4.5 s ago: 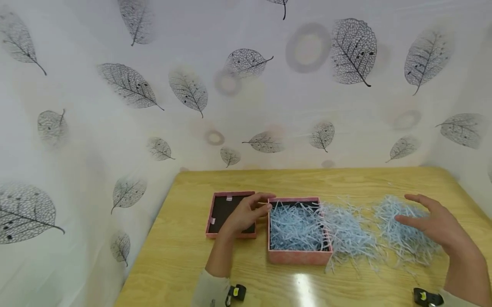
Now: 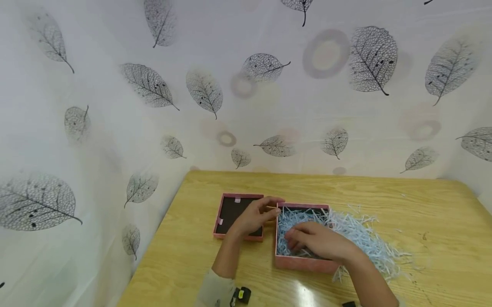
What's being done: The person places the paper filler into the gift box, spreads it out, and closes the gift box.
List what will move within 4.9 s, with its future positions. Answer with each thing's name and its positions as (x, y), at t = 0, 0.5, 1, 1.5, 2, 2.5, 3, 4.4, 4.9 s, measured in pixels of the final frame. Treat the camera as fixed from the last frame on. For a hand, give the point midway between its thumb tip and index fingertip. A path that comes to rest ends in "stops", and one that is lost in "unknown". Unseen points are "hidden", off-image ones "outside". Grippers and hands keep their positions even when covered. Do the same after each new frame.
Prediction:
clump of blue shredded paper: (362, 241) (362, 241) (362, 241) (362, 241) (362, 241) (362, 241) (362, 241) (363, 206) (331, 209)
right hand: (287, 237) (286, 237) (285, 236) (288, 211) (304, 202) (381, 215) (358, 227) (386, 190) (343, 193)

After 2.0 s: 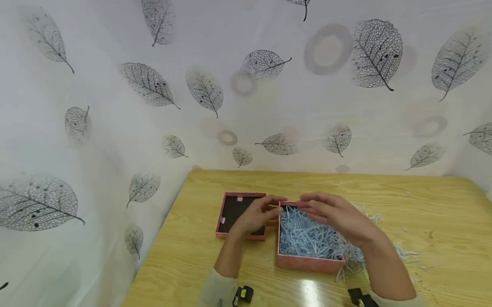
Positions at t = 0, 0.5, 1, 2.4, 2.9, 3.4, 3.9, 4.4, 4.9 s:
clump of blue shredded paper: (361, 246) (361, 246) (361, 246) (367, 206) (333, 208) (314, 222) (314, 223) (310, 229) (309, 229)
right hand: (306, 201) (386, 214) (362, 226) (390, 188) (346, 192) (325, 208) (318, 208) (297, 220) (304, 213)

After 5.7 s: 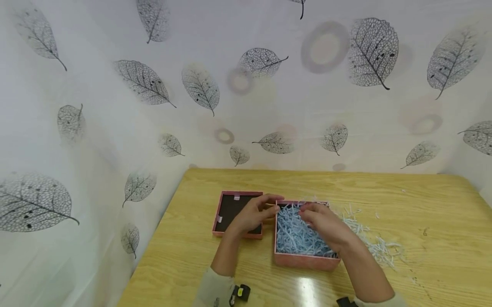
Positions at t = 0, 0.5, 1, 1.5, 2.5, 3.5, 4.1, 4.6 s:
small bunch of blue paper shreds: (369, 241) (369, 241) (369, 241) (369, 241) (361, 242) (352, 233) (352, 223) (332, 219)
right hand: (300, 212) (299, 215) (300, 220) (291, 231) (365, 230) (342, 232) (349, 221) (326, 209)

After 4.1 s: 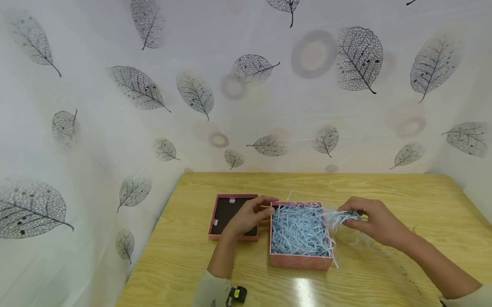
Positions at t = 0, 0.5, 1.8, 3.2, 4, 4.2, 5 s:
small bunch of blue paper shreds: (340, 218) (318, 210) (300, 222) hidden hidden hidden hidden
right hand: (341, 220) (318, 208) (305, 215) (293, 209) (288, 218) (292, 213) (287, 211)

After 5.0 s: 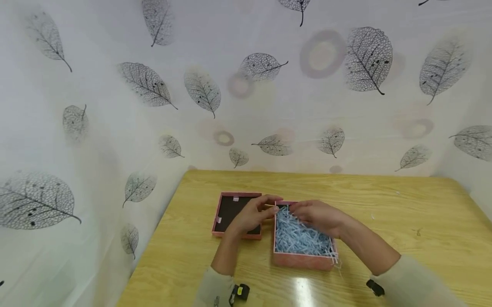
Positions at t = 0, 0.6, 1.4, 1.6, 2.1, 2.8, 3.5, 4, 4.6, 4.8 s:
right hand: (292, 211) (299, 206) (293, 237) (288, 241) (304, 225) (298, 245) (306, 225) (340, 225) (339, 241) (334, 238)

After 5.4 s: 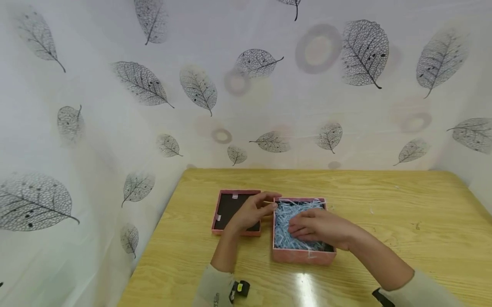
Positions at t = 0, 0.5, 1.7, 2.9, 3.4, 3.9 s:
right hand: (292, 222) (290, 216) (293, 203) (289, 215) (308, 198) (333, 214)

